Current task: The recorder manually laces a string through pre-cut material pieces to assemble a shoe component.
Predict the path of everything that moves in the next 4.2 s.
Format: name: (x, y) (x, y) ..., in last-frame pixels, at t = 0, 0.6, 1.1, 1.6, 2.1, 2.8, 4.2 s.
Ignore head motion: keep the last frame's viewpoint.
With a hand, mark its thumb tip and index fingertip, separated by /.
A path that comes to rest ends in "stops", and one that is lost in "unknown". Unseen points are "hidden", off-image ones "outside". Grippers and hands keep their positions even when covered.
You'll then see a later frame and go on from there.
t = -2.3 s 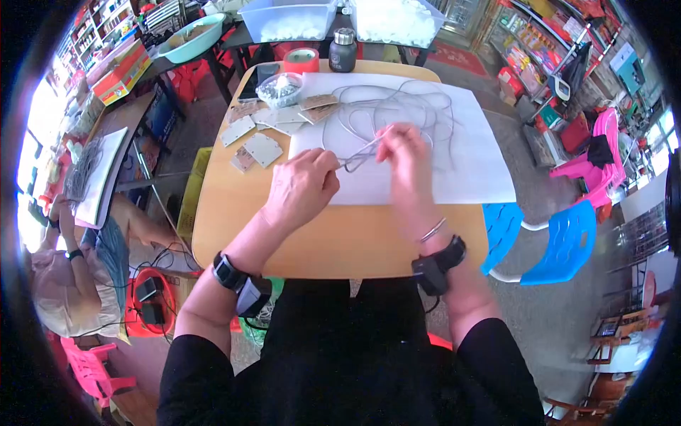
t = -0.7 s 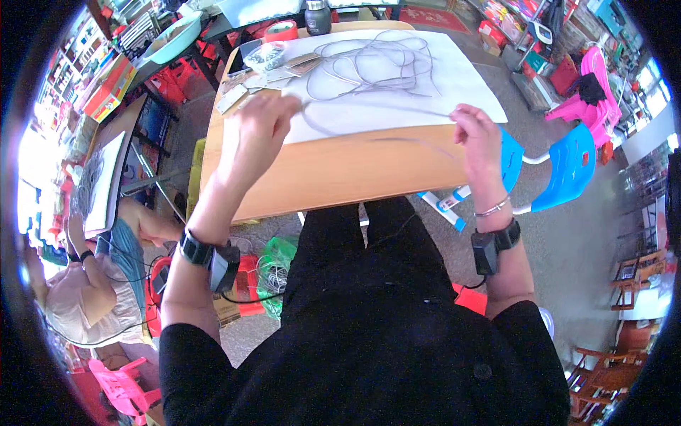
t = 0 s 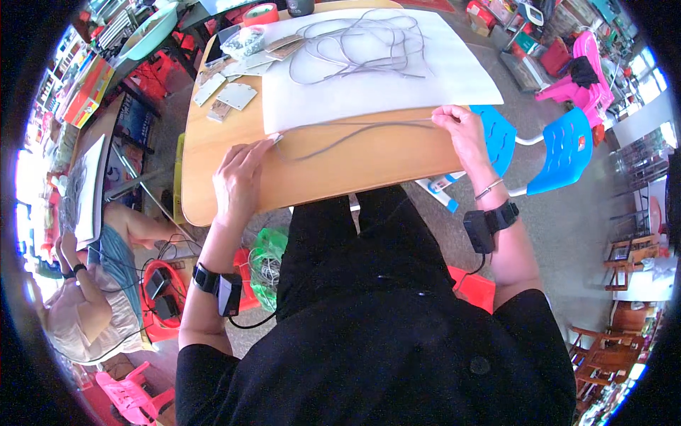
brown and grey perforated piece: (272, 140) (274, 143) (280, 155) (297, 130) (335, 104) (328, 96) (331, 97)
grey lacing cord: (367, 128) (359, 132) (369, 111) (373, 101) (374, 93) (358, 112) (343, 103)
left hand: (257, 162)/(269, 141) (261, 160)/(268, 143) (268, 160)/(269, 155) (288, 118)/(299, 121) (323, 90)/(330, 99) (331, 94)/(330, 100) (310, 96)/(324, 100)
right hand: (436, 118)/(435, 118) (440, 124)/(445, 122) (457, 84)/(459, 85) (433, 59)/(421, 57) (374, 42)/(364, 41) (340, 78)/(338, 88) (340, 71)/(337, 70)

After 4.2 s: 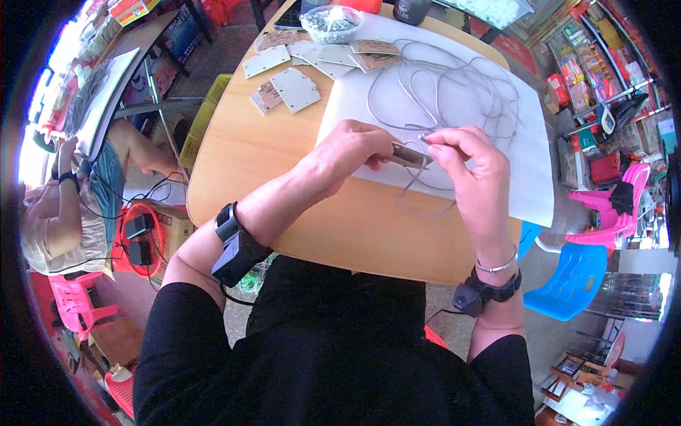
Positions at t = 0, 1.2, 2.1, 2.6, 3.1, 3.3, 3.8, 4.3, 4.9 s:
brown and grey perforated piece: (406, 157) (406, 173) stops
grey lacing cord: (420, 186) (424, 197) (419, 203) stops
left hand: (385, 144)/(396, 152) (388, 161)/(395, 165) (391, 159)/(393, 167) (392, 162)/(394, 167) (389, 156)/(393, 163) stops
right hand: (438, 146)/(435, 142) (422, 162)/(416, 160) (414, 165)/(409, 164) (412, 170)/(404, 170) (407, 162)/(401, 160) (410, 161)/(400, 158) (409, 162)/(404, 161) (405, 158)/(400, 160) (410, 160)/(402, 155)

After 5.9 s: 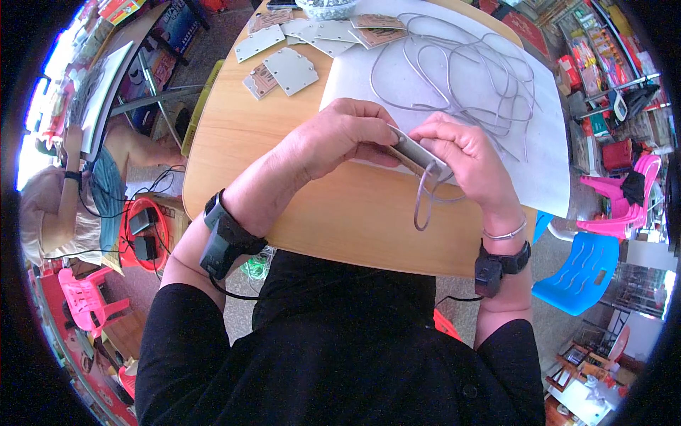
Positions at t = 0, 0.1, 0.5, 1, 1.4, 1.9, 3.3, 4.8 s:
brown and grey perforated piece: (417, 154) (417, 153) (404, 158) (389, 153) (409, 182) (392, 236) (387, 242) (390, 196)
grey lacing cord: (427, 189) (426, 186) (430, 191) (428, 203) (442, 186) (409, 240) (394, 214) (485, 271)
left hand: (395, 136)/(395, 140) (392, 129)/(393, 134) (396, 134)/(399, 139) (396, 130)/(397, 138) (398, 153)/(397, 157) (366, 213)/(373, 214) (383, 214)/(376, 220) (369, 183)/(375, 181)
right hand: (421, 143)/(411, 145) (425, 136)/(412, 136) (417, 146)/(410, 136) (406, 150)/(406, 143) (489, 147)/(479, 147) (434, 252)/(412, 256) (436, 131)/(429, 133) (551, 338)/(563, 308)

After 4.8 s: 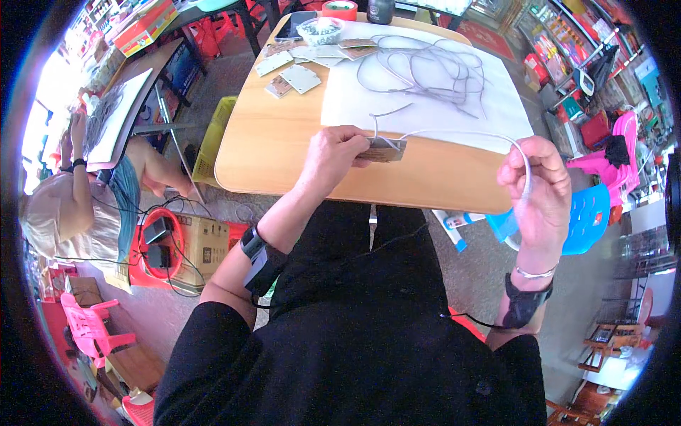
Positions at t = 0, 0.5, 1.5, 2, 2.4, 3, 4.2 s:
brown and grey perforated piece: (382, 149) (392, 135) (396, 130) (395, 131) (397, 133) (403, 134) (402, 176)
grey lacing cord: (447, 133) (410, 117) (406, 129) (401, 126) (400, 129) (389, 145) (383, 143)
left hand: (365, 139)/(369, 142) (372, 125)/(381, 129) (380, 131)/(385, 132) (380, 135)/(386, 131) (382, 142)/(382, 138) (388, 137)/(387, 138) (376, 115)/(383, 124)
right hand: (527, 173)/(520, 145) (416, 153)/(418, 161) (396, 144)/(396, 155) (395, 137)/(396, 142) (392, 139)/(394, 142) (315, 195)/(305, 185) (412, 184)/(407, 175)

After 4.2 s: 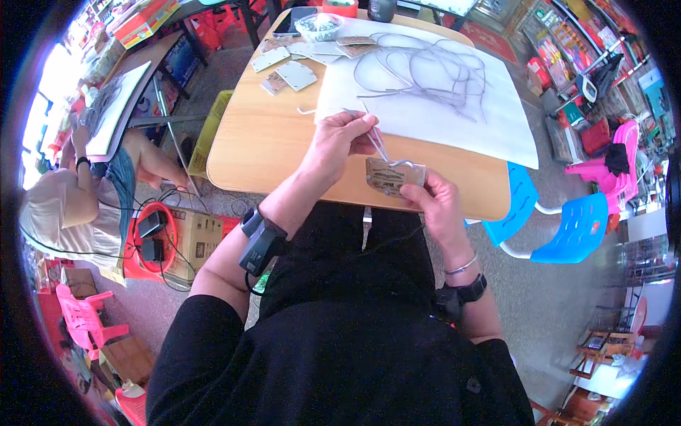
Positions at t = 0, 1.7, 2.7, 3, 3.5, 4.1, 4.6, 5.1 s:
brown and grey perforated piece: (395, 178) (386, 150) (381, 105) (373, 105) (377, 112) (380, 113) (365, 112) (367, 103)
grey lacing cord: (377, 143) (399, 119) (396, 89) (385, 89) (387, 91) (390, 88) (382, 85) (384, 92)
left hand: (370, 114)/(378, 124) (390, 121)/(391, 128) (367, 90)/(377, 82) (365, 84)/(377, 80) (370, 93)/(382, 90) (370, 93)/(383, 89) (357, 91)/(367, 89) (369, 90)/(371, 88)
right hand: (405, 186)/(400, 177) (410, 121)/(404, 130) (403, 92)/(394, 82) (389, 104)/(383, 109) (388, 103)/(382, 112) (390, 106)/(381, 117) (377, 107)/(369, 116) (382, 115)/(386, 107)

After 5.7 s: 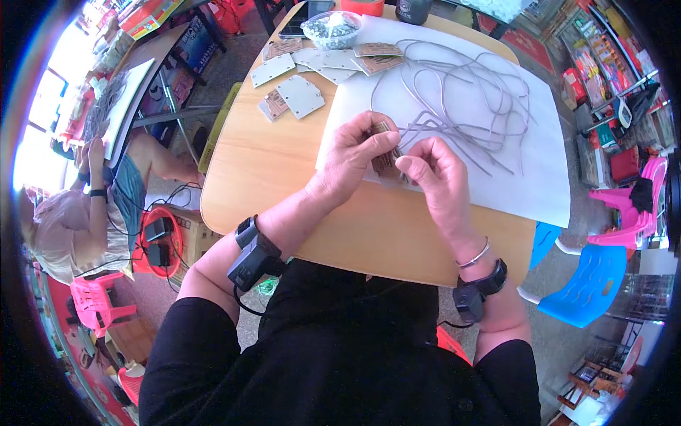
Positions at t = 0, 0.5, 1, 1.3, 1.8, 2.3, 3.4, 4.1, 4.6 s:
brown and grey perforated piece: (387, 154) (392, 188) (370, 215) (371, 222) (377, 152) (391, 149) (404, 164) (419, 159) (419, 177)
grey lacing cord: (411, 136) (425, 155) (459, 156) (457, 160) (417, 103) (406, 120) (408, 135) (402, 170) (425, 183)
left hand: (392, 136)/(393, 134) (407, 161)/(405, 160) (386, 205)/(384, 201) (387, 217)/(379, 212) (374, 117)/(377, 120) (377, 120)/(391, 129) (395, 154)/(402, 162) (402, 150)/(407, 157) (401, 175)/(414, 169)
right hand: (407, 158)/(410, 164) (440, 137)/(429, 136) (498, 124)/(489, 127) (495, 127)/(486, 124) (479, 117)/(477, 128) (422, 159)/(425, 152) (418, 160)/(422, 147) (432, 154)/(438, 146) (519, 126)/(510, 124)

